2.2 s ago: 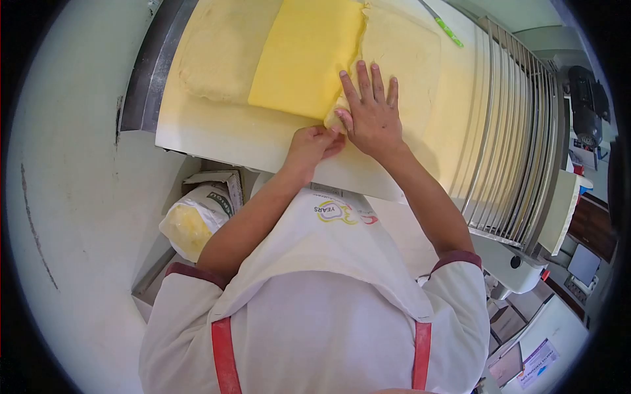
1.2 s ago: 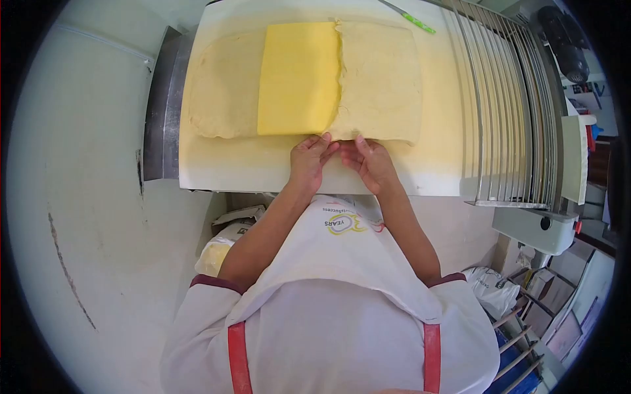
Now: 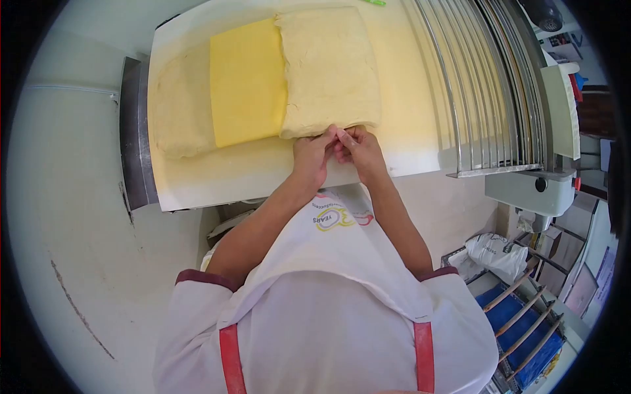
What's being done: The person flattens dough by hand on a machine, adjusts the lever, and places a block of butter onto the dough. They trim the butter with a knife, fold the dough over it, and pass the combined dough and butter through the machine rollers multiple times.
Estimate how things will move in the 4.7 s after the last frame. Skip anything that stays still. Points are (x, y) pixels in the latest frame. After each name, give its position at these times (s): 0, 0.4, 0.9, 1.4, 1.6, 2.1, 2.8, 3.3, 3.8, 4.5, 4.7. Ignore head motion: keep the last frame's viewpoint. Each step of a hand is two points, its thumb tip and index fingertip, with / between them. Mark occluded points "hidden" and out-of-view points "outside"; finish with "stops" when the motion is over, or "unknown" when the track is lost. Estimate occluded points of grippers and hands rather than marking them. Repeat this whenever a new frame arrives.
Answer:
pale dough sheet: (276, 81) (278, 80) (281, 80) (280, 79) (275, 78) (270, 73) (203, 99) (196, 105) (185, 79) (274, 64) (267, 51)
left hand: (333, 130)/(332, 128) (345, 130)/(346, 129) (356, 125)/(356, 123) (357, 125)/(357, 124) (367, 140)/(367, 138) (336, 78)/(311, 49) (158, 131)/(142, 133) (161, 126)/(163, 128) (155, 115)/(154, 112) (236, 36)/(235, 21) (242, 31)/(237, 23)
right hand: (340, 128)/(340, 135) (350, 127)/(348, 136) (361, 125)/(359, 135) (374, 123)/(370, 131) (374, 129)/(373, 137) (375, 50)/(373, 49) (187, 47)/(190, 38) (167, 83)/(168, 75) (167, 38)/(162, 34) (264, 25)/(263, 7) (252, 26)/(253, 14)

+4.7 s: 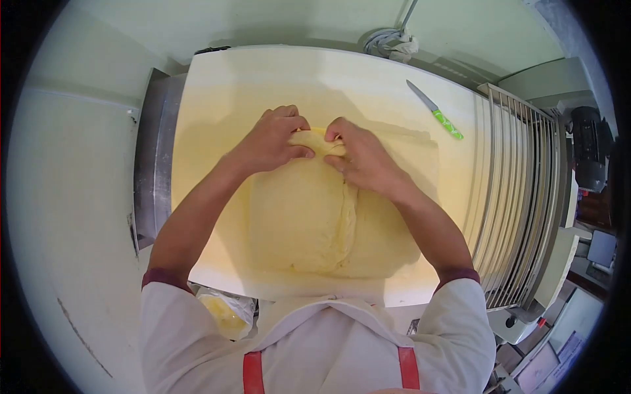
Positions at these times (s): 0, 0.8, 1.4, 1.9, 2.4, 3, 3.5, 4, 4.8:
pale dough sheet: (340, 202) (338, 191) (336, 198) (337, 197) (333, 194) (323, 190) (320, 186) (324, 192) (358, 199)
left hand: (314, 149)/(309, 129) (333, 131)/(331, 123) (342, 130)/(336, 131) (333, 125)/(322, 129) (318, 122)/(308, 125) (295, 119)/(290, 124) (276, 119)/(279, 121) (277, 119)/(275, 121) (375, 121)/(364, 123)
right hand: (331, 158)/(336, 137) (349, 134)/(349, 125) (347, 122)/(352, 128) (343, 126)/(346, 130) (348, 118)/(348, 115) (356, 127)/(352, 119) (355, 128)/(352, 120) (382, 131)/(383, 111) (346, 223)/(364, 182)

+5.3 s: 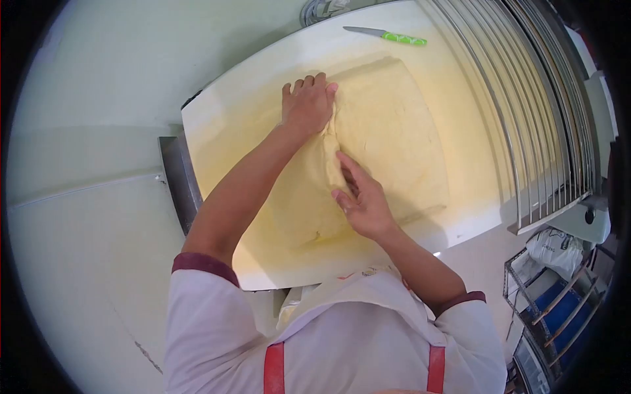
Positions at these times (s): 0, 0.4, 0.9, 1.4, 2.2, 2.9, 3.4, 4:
pale dough sheet: (350, 156) (354, 161) (361, 163) (363, 170) (353, 184) (336, 182) (331, 190) (332, 188)
left hand: (332, 89)/(321, 79) (345, 93)/(332, 72) (361, 127)/(356, 93) (383, 163)/(379, 125) (324, 212)/(320, 182) (344, 230)/(358, 209) (346, 241)/(358, 245) (349, 240)/(356, 236)
right hand: (333, 192)/(341, 155) (337, 204)/(353, 165) (347, 233)/(346, 199) (348, 243)/(350, 221) (340, 247)/(339, 228) (358, 244)/(357, 232) (355, 241)/(351, 236) (362, 231)/(373, 224)

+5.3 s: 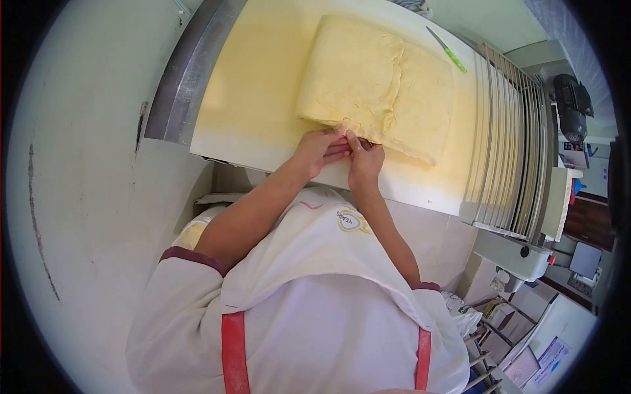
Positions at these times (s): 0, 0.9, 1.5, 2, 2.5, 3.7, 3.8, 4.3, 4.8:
left hand: (342, 127)/(344, 134) (326, 122)/(329, 128) (316, 116)/(316, 123) (306, 116)/(307, 125) (298, 110)/(299, 121) (390, 121)/(387, 97) (390, 116)/(389, 92) (394, 102)/(390, 80) (394, 85)/(392, 65)
right hand: (350, 132)/(359, 127) (335, 131)/(343, 126) (333, 127)/(340, 122) (333, 124)/(339, 124) (375, 137)/(362, 144) (402, 117)/(408, 116) (398, 109)/(405, 108) (394, 99)/(403, 97) (397, 86)/(404, 85)

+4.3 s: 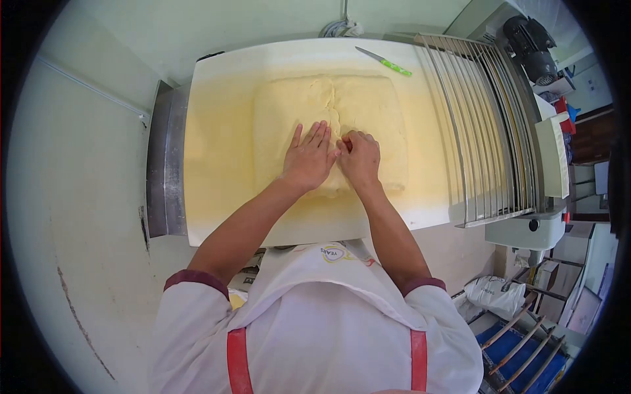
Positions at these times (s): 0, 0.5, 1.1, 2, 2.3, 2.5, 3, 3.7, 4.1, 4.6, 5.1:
green-handled knife: (384, 61) (384, 61) (384, 61) (384, 61) (381, 60) (382, 65) (399, 107) (396, 121) (407, 202) (399, 210) (238, 127)
left hand: (334, 154)/(326, 132) (329, 137)/(323, 116) (236, 130)/(221, 115) (234, 121)/(226, 112) (262, 84)/(265, 87) (261, 88)/(261, 91) (364, 97)/(365, 76) (396, 108)/(393, 84) (398, 114)/(400, 92) (417, 198)/(418, 198) (230, 112)/(231, 106)
right hand: (337, 147)/(346, 141) (336, 133)/(343, 128) (331, 110)/(336, 110) (336, 84)/(342, 85) (382, 60)/(381, 56) (389, 71)/(386, 63) (412, 102)/(411, 96) (414, 120)/(413, 112) (424, 207)/(426, 196) (425, 214)/(422, 200) (352, 191)/(353, 178)

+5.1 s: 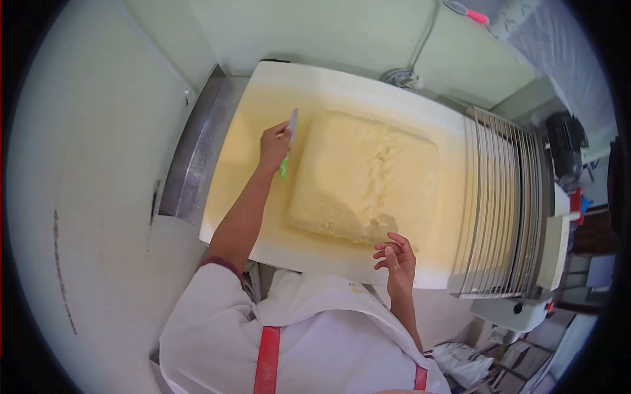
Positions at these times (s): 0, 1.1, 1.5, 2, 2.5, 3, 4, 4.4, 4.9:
green-handled knife: (288, 144) (278, 236) (374, 275) (455, 300) hidden hidden hidden hidden hidden
left hand: (289, 129)/(290, 123) (280, 228)/(280, 216) (369, 273)/(371, 265) (291, 177)/(279, 165) (291, 181)/(288, 181) (300, 168)/(300, 170) (309, 221)/(292, 193) (302, 222)/(287, 197) (326, 219)/(318, 194)
right hand: (387, 247)/(389, 235) (367, 251)/(366, 239) (398, 273)/(388, 267) (455, 303)/(447, 305) (454, 311)/(452, 303) (562, 236)/(561, 235) (497, 268)/(502, 255) (419, 246)/(415, 234) (387, 248)/(385, 236)

